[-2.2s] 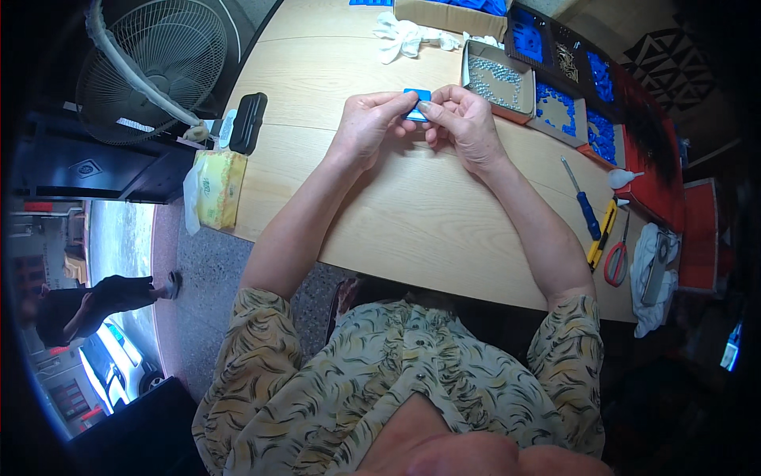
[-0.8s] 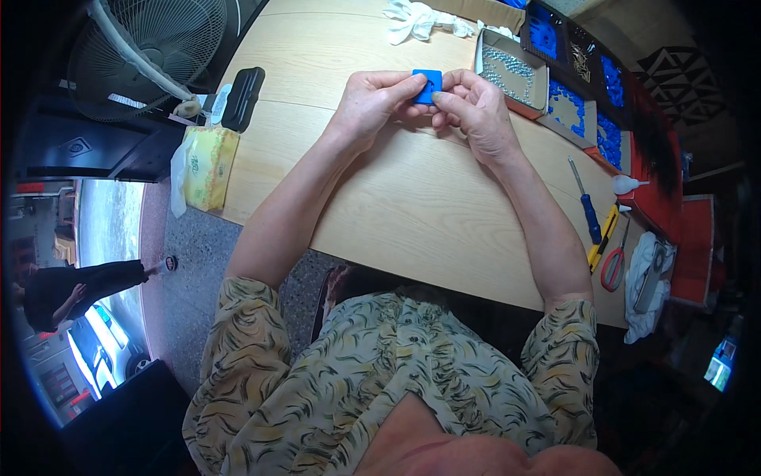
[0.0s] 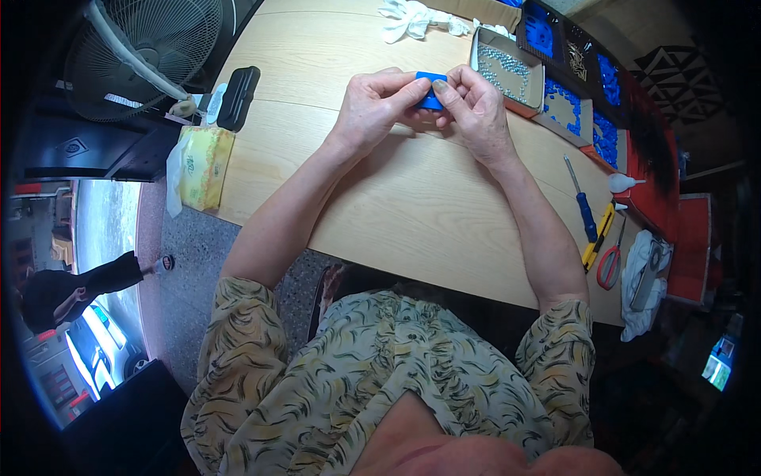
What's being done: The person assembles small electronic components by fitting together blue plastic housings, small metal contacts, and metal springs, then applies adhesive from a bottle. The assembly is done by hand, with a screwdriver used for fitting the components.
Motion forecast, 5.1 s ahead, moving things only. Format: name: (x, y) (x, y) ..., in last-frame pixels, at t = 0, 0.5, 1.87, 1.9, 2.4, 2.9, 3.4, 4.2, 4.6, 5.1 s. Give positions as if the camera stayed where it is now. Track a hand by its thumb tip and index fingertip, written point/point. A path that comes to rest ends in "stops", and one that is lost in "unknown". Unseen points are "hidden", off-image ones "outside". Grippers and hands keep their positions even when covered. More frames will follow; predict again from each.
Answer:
blue plastic housing with stem: (430, 90) (439, 84) (472, 82) (472, 81) (456, 85) (424, 84) (429, 80) (442, 83) (423, 91) (428, 84)
left hand: (426, 85)/(434, 91) (431, 87)/(440, 79) (392, 55)/(396, 87) (391, 53)/(395, 88) (408, 60)/(416, 84) (418, 74)/(425, 80) (424, 85)/(427, 65) (416, 86)/(420, 58) (429, 99)/(433, 73) (425, 93)/(425, 72)
right hand: (437, 83)/(441, 93) (441, 88)/(448, 90) (490, 72)/(475, 83) (489, 72)/(475, 83) (477, 72)/(467, 84) (456, 76)/(448, 91) (453, 71)/(441, 82) (458, 74)/(452, 64) (438, 95)/(437, 77) (442, 93)/(439, 78)

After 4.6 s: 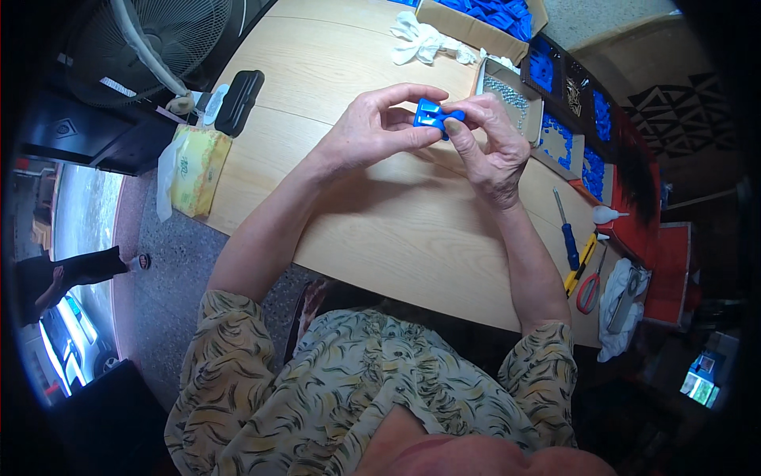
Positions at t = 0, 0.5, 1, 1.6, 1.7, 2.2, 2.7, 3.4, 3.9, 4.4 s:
left hand: (437, 128)/(441, 100) (432, 120)/(432, 98) (437, 120)/(443, 93) (430, 106)/(446, 108) (429, 101)/(447, 109) (420, 98)/(438, 103) (416, 94)/(442, 100) (427, 124)/(434, 103) (432, 106)/(442, 100) (437, 110)/(453, 102)
right hand: (447, 124)/(447, 106) (449, 122)/(448, 107) (447, 126)/(450, 114) (459, 108)/(452, 103) (456, 110)/(450, 106) (442, 116)/(445, 106) (431, 128)/(437, 115) (442, 118)/(449, 115) (567, 226)/(583, 207) (572, 242)/(576, 227)

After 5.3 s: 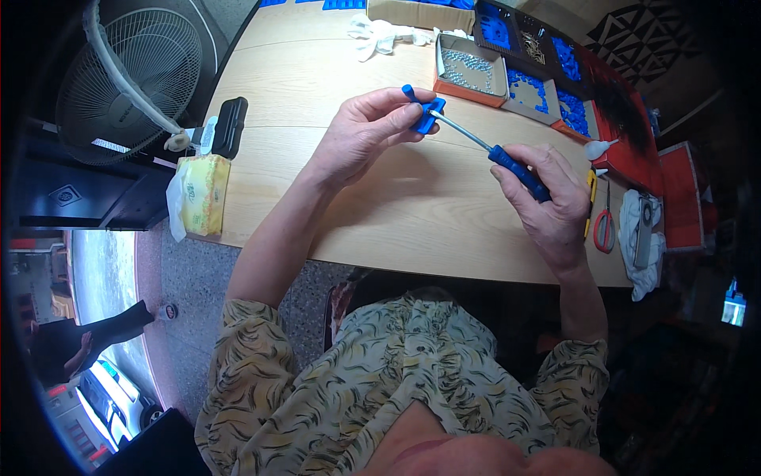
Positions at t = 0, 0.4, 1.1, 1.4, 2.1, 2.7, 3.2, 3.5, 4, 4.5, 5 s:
blue plastic housing with stem: (428, 115) (429, 116) (429, 114) (427, 114) (423, 113) (420, 109) (423, 114) (423, 120) (445, 108) (447, 119) (410, 70)
blue-handled screwdriver: (497, 155) (499, 151) (496, 150) (497, 150) (494, 150) (490, 144) (554, 150) stops
left hand: (412, 106)/(429, 97) (415, 107)/(430, 98) (417, 109)/(430, 98) (415, 110)/(428, 100) (414, 113)/(426, 104) (408, 105)/(420, 97) (427, 125)/(422, 83) (425, 129)/(431, 97) (430, 131)/(428, 108) (431, 122)/(435, 108) (391, 69)/(400, 56)
right hand: (501, 171)/(509, 151) (507, 169)/(513, 147) (497, 165)/(507, 152) (495, 164)/(506, 152) (494, 163)/(501, 153) (494, 156)/(499, 147) (552, 152)/(560, 145) (463, 140)/(462, 132) (444, 128)/(443, 110) (444, 127)/(448, 110) (435, 62)/(421, 66)

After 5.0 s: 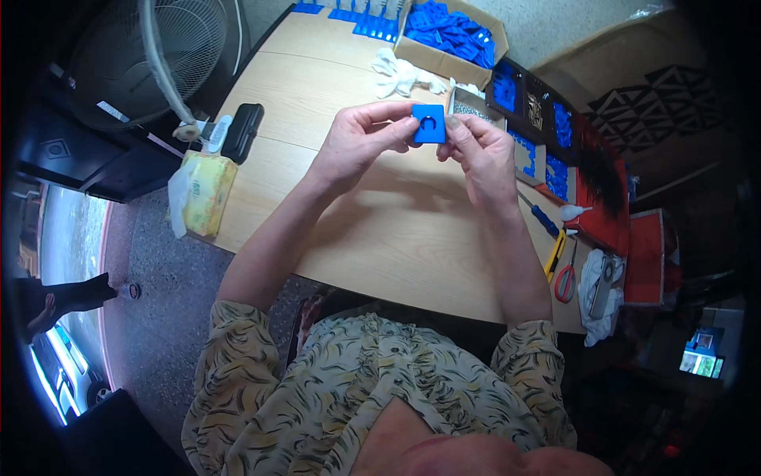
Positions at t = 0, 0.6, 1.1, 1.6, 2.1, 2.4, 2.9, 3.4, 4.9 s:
blue plastic housing with stem: (428, 124) (424, 63) (427, 55) (437, 54) (435, 57) (435, 54) (435, 58) (443, 96) (466, 56)
left hand: (414, 121)/(422, 108) (410, 57)/(414, 57) (413, 51)/(420, 48) (424, 53)/(432, 42) (423, 56)/(431, 46) (426, 60)/(430, 49) (419, 41)/(428, 42) (420, 96)/(429, 90) (460, 46)/(469, 54)
right hand: (452, 122)/(437, 121) (448, 65)/(438, 63) (453, 54)/(441, 58) (444, 59)/(447, 57) (442, 61)/(447, 62) (442, 62)/(448, 59) (440, 65)/(450, 61) (462, 99)/(446, 100) (435, 162)/(428, 172)

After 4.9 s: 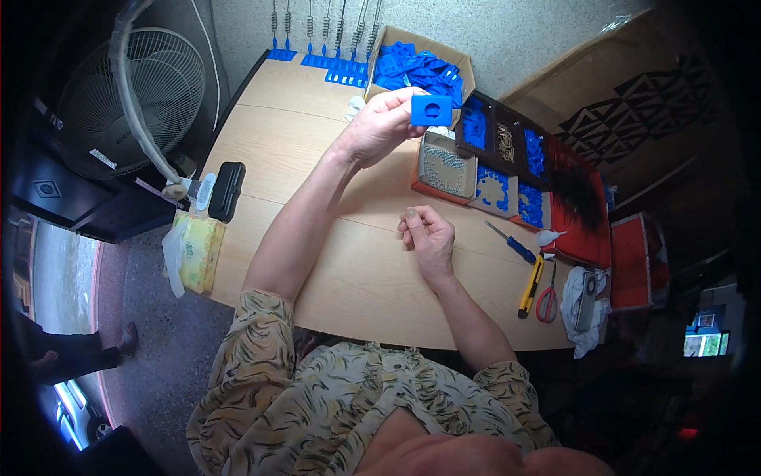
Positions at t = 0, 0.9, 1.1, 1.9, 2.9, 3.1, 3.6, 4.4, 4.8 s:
blue plastic housing with stem: (432, 111) (393, 107) (395, 111) (407, 120) (397, 123) (395, 121) (403, 125) (414, 135) (420, 137)
left hand: (425, 102)/(435, 108) (396, 102)/(401, 117) (397, 105)/(400, 117) (406, 109)/(412, 122) (408, 117)/(401, 134) (407, 117)/(398, 135) (411, 119)/(410, 132) (416, 128)/(423, 136) (421, 127)/(428, 137)

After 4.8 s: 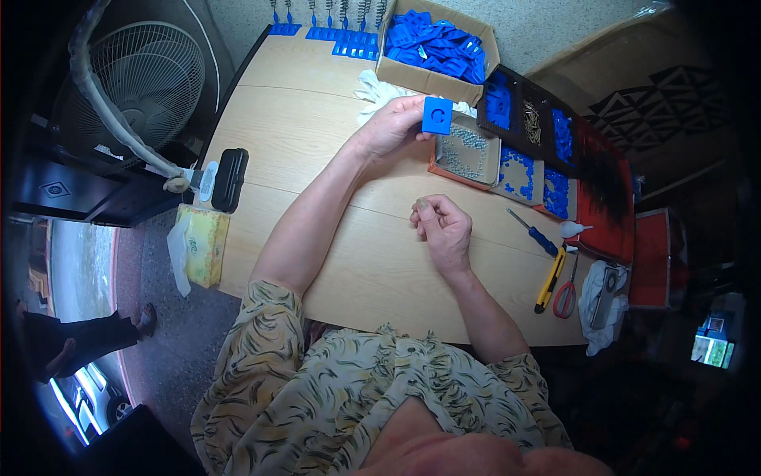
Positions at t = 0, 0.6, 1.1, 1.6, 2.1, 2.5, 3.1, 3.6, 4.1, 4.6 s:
blue plastic housing with stem: (436, 115) (403, 84) (421, 72) (429, 66) (433, 75) stops
left hand: (436, 105)/(445, 115) (405, 79)/(415, 87) (407, 63)/(425, 61) (417, 62)/(420, 58) (424, 65)/(426, 59) (426, 69)/(428, 62) (423, 68)/(422, 62) (415, 61)/(429, 62) (422, 70)/(432, 66) (421, 75)/(427, 64)
right hand: (422, 202)/(415, 209) (409, 101)/(419, 96) (425, 76)/(443, 78) (446, 75)/(453, 77) (461, 77)/(453, 75) (459, 79)/(450, 80) (453, 84)/(447, 82) (456, 80)/(451, 81) (453, 82)/(453, 82) (460, 77)/(451, 78)

